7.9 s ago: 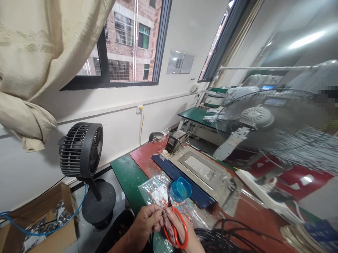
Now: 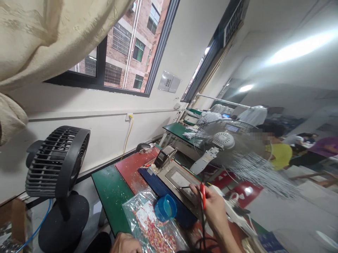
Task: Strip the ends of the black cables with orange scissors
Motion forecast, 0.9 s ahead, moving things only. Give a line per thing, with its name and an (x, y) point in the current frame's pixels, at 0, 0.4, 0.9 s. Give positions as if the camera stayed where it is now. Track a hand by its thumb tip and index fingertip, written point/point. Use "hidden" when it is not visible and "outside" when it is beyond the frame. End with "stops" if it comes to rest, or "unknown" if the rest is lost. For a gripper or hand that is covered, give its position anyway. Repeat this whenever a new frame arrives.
orange scissors: (203, 195) (196, 220) (186, 227)
black cable: (203, 226) (191, 239) (175, 249)
right hand: (191, 185)/(190, 189) (182, 210)/(185, 208) (177, 219)/(177, 220)

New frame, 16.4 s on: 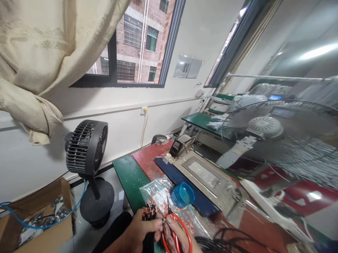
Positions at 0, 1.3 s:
right hand: (167, 215)/(162, 234) (170, 217)/(169, 238)

